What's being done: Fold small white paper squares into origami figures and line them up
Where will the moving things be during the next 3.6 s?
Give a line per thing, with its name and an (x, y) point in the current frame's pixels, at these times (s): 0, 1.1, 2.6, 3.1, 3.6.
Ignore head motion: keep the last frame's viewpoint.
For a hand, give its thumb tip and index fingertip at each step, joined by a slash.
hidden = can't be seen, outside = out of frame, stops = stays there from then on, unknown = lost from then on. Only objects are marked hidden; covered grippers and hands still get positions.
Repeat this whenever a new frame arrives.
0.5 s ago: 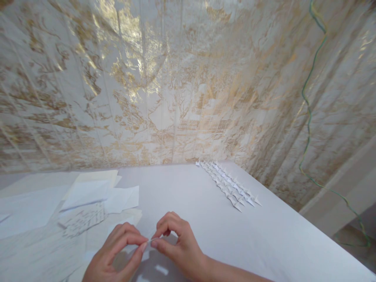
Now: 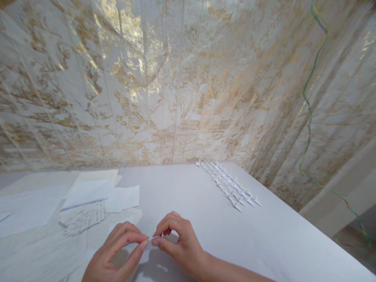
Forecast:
small white folded paper: (152, 240) (154, 243) (152, 242) (152, 238) (151, 229)
right hand: (149, 243)/(154, 244) (145, 250)/(155, 251) (148, 250)/(151, 253) (151, 240)/(155, 245) (172, 225)/(160, 226)

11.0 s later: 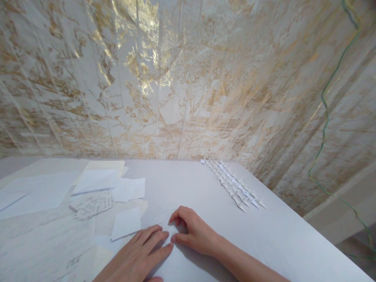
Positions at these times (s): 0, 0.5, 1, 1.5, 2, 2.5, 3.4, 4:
small white folded paper: (169, 234) (170, 236) (170, 236) (170, 232) (169, 231) (164, 239) (162, 245) (162, 244)
left hand: (155, 276)/(174, 249) outside/(173, 252) (152, 280)/(174, 250) (154, 281)/(175, 252) outside/(172, 243) (155, 258)/(165, 253) (159, 246)/(158, 259) (156, 245)/(159, 253)
right hand: (173, 241)/(170, 224) (173, 235)/(174, 233) (172, 232)/(172, 233) (178, 230)/(172, 224) (173, 240)/(170, 220) (172, 246)/(166, 252) (174, 261)/(164, 261) (163, 253)/(165, 251)

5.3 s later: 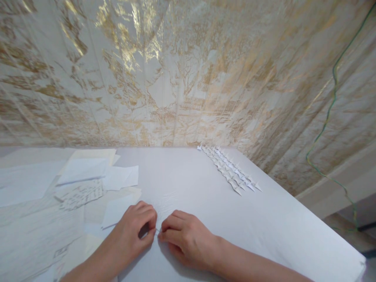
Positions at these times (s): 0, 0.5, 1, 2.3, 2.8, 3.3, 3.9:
small white folded paper: (157, 230) (157, 231) (158, 234) (165, 227) (167, 232) stops
left hand: (150, 228)/(149, 233) (151, 228)/(154, 231) (149, 226)/(156, 233) (148, 245)/(167, 237) unknown
right hand: (167, 240)/(159, 245) (161, 246)/(158, 242) (173, 246)/(167, 250) (164, 233)/(171, 231) (169, 231)/(173, 234) (170, 228)/(174, 230) (172, 227)/(175, 229)

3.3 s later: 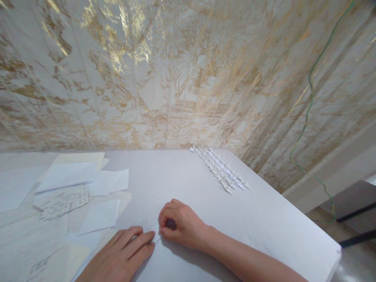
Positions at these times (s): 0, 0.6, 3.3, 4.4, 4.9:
small white folded paper: (157, 236) (158, 236) (152, 246) (152, 250) (151, 246)
right hand: (162, 231)/(165, 233) (163, 231)/(166, 232) (158, 247)/(158, 253) (152, 260)/(155, 249) (157, 246)/(157, 250)

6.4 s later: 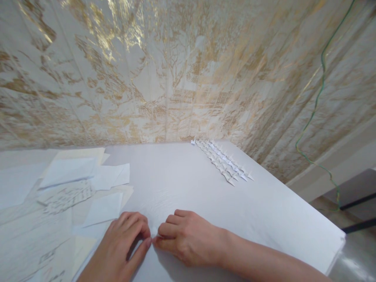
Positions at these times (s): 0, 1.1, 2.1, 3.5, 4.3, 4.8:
small white folded paper: (153, 233) (152, 238) (157, 226) (144, 225) (142, 233) (144, 231)
left hand: (150, 237)/(146, 244) (148, 236)/(147, 243) (150, 240)/(153, 241) (142, 217)/(137, 231) (144, 219)/(142, 230) (145, 220)/(140, 234)
right hand: (162, 252)/(161, 247) (162, 254)/(160, 249) (171, 236)/(165, 234) (148, 222)/(152, 229) (140, 229)/(151, 228) (138, 228)/(151, 227)

